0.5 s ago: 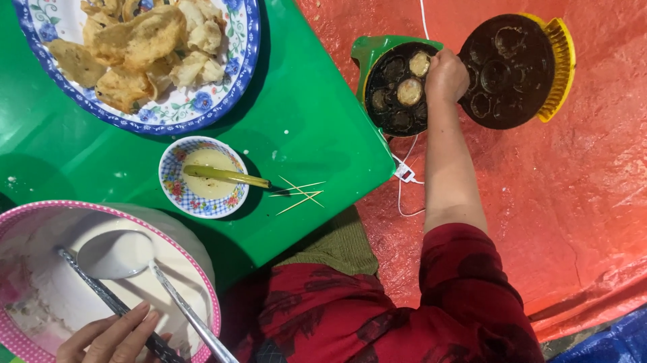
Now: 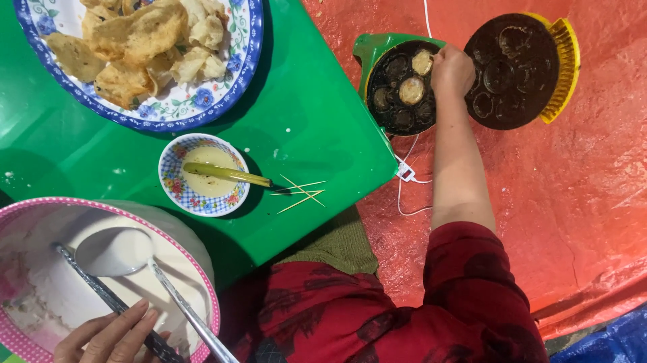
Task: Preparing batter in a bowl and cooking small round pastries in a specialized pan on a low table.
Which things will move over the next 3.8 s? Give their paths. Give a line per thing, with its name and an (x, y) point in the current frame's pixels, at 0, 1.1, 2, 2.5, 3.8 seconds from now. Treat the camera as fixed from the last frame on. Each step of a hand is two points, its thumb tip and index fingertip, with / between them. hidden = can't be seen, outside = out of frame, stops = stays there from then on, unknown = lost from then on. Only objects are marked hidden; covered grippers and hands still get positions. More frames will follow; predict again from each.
wooden toothpick: (432, 56) (435, 57) (444, 77) (435, 70) hidden
right hand: (444, 57)/(442, 63) (444, 58)/(444, 60) (456, 75)/(457, 78) (444, 74)/(442, 77) (432, 81)/(437, 81)

